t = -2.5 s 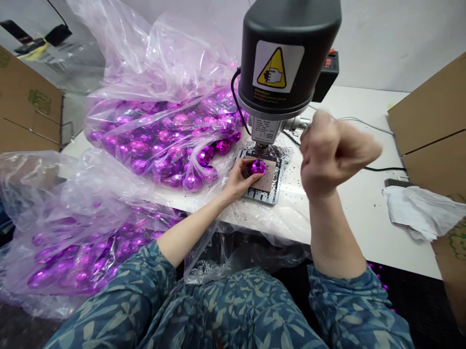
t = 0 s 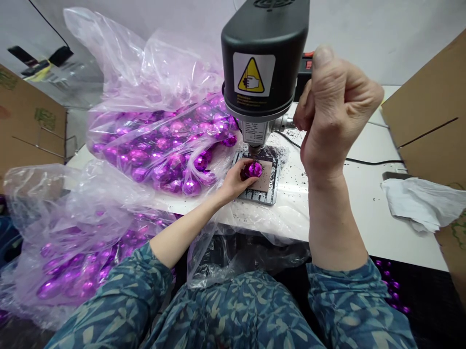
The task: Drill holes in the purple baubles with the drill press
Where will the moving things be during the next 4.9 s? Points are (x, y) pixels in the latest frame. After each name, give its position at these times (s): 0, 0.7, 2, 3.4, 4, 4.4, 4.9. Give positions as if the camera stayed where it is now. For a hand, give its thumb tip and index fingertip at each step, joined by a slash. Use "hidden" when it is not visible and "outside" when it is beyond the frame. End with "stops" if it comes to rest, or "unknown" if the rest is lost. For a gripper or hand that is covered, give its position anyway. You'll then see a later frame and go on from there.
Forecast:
shiny purple bauble: (254, 170) (252, 169) (232, 250) hidden hidden hidden hidden
shiny purple bauble: (229, 140) (229, 140) (229, 140) (246, 165) (253, 168) stops
left hand: (257, 177)/(253, 161) (259, 177)/(254, 162) (236, 265)/(244, 252) (251, 168)/(248, 156) (256, 177)/(250, 160) stops

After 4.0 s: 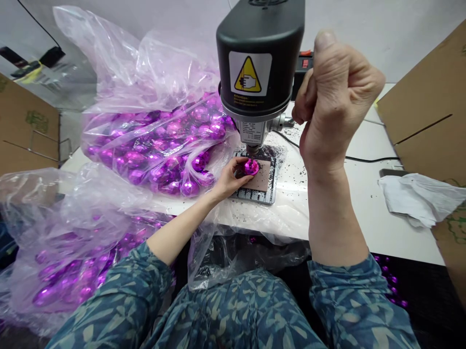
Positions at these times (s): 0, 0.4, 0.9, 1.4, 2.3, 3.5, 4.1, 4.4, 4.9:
drill press feed lever: (294, 120) (291, 121) (285, 124) (285, 128) (288, 120) (292, 117) stops
shiny purple bauble: (251, 168) (251, 169) (249, 168) (247, 169) (242, 173) hidden hidden hidden hidden
left hand: (254, 177)/(248, 160) (256, 176)/(250, 162) (257, 177)/(250, 162) (256, 177)/(250, 162) (254, 182)/(247, 171) (215, 156)/(223, 141) (214, 148)/(214, 137) (211, 143)/(216, 144) (235, 180)/(248, 176)

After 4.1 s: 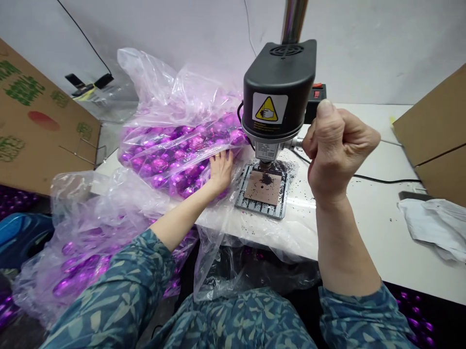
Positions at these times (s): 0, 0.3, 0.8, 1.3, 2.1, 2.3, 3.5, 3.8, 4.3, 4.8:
shiny purple bauble: hidden hidden hidden (233, 165) (244, 173) (245, 174) (253, 178) (256, 180) (263, 183) (264, 183)
left hand: (228, 161)/(229, 151) (225, 157)/(229, 157) (245, 192)/(258, 189) (233, 172)/(234, 161) (238, 166)/(244, 162) (238, 168)/(244, 162) (257, 183)/(253, 172) (261, 186)/(259, 174) (267, 190)/(264, 176) (268, 190)/(262, 176)
right hand: (322, 101)/(315, 152) (320, 104)/(313, 153) (322, 104)/(312, 154) (327, 104)/(311, 155) (324, 108)/(310, 156) (322, 106)/(311, 157) (325, 120)/(311, 162) (325, 122)/(312, 162) (319, 121)/(311, 160) (312, 133)/(308, 171)

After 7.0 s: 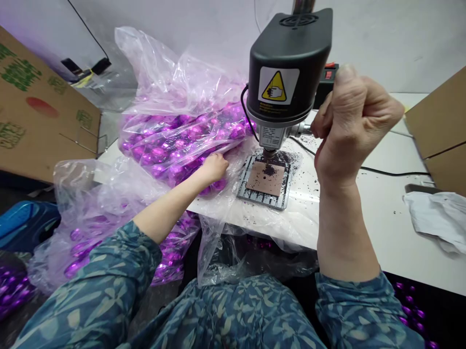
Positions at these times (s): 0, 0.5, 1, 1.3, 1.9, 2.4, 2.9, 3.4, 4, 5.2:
drill press feed lever: (312, 129) (313, 128) (314, 130) (315, 130) (312, 130) (307, 132) (306, 137) (306, 130) (306, 129) (314, 131)
shiny purple bauble: hidden (244, 162) (260, 167) (265, 170) (267, 174) (267, 174) (267, 174) (266, 174) hidden hidden
left hand: (228, 169)/(226, 171) (237, 157)/(241, 152) (262, 169)/(258, 159) (268, 179)/(263, 163) (270, 181)/(265, 167) (270, 182)/(264, 166) (270, 182)/(264, 167) (270, 181)/(264, 167) (251, 223)/(257, 219) (242, 165)/(243, 154)
right hand: (342, 67)/(327, 130) (349, 67)/(325, 130) (356, 72)/(324, 128) (360, 79)/(326, 128) (338, 81)/(322, 142) (317, 128)/(318, 167) (308, 149)/(312, 177) (320, 116)/(313, 158) (332, 73)/(322, 131) (342, 83)/(325, 137)

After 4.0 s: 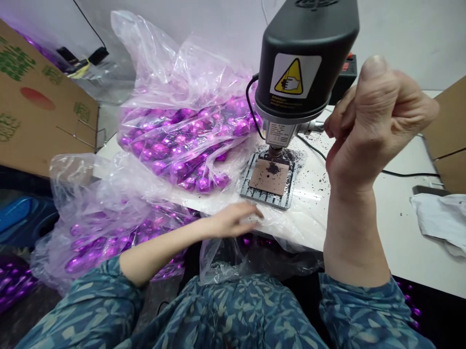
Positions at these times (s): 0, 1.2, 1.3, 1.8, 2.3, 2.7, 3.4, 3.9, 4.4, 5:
drill press feed lever: (325, 126) (336, 129) (337, 128) (338, 128) (338, 127) (329, 129) (324, 136) (333, 129) (330, 126) (334, 129)
shiny purple bauble: hidden (242, 158) (253, 166) (264, 168) (271, 172) (271, 171) (271, 173) (264, 185) hidden hidden
left hand: (255, 223)/(260, 219) (245, 162)/(247, 151) (252, 161)/(253, 154) (267, 167)/(262, 157) (273, 180)/(269, 164) (273, 180)/(268, 164) (273, 180)/(268, 165) (271, 197)/(264, 182) (248, 195)/(255, 194) (243, 159)/(243, 152)
right hand: (369, 59)/(342, 129) (382, 71)/(344, 136) (386, 73)/(343, 136) (391, 75)/(341, 137) (384, 79)/(339, 142) (342, 122)/(331, 167) (316, 155)/(319, 183) (371, 64)/(341, 136) (373, 64)/(341, 137) (375, 73)/(342, 141)

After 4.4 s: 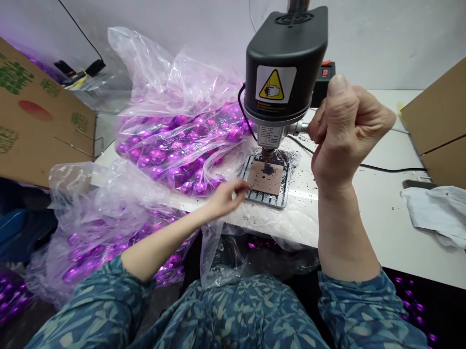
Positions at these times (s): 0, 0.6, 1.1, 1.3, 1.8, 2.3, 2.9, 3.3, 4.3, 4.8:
drill press feed lever: (309, 127) (312, 129) (313, 128) (313, 128) (314, 129) (313, 130) (307, 132) (306, 137) (308, 129) (308, 125)
shiny purple bauble: hidden hidden (256, 167) (257, 166) (265, 169) (266, 174) (266, 173) (266, 173) hidden hidden
left hand: (245, 196)/(251, 195) (239, 162)/(239, 155) (258, 166)/(253, 161) (260, 166)/(256, 156) (267, 179)/(262, 162) (269, 181)/(264, 166) (269, 182)/(263, 167) (269, 181)/(263, 167) (239, 186)/(248, 185) (236, 152)/(237, 141)
right hand: (333, 74)/(320, 137) (335, 82)/(322, 140) (340, 83)/(320, 140) (340, 86)/(320, 141) (336, 92)/(322, 143) (335, 94)/(321, 144) (313, 134)/(313, 170) (303, 156)/(306, 179) (328, 74)/(319, 137) (335, 76)/(321, 139)

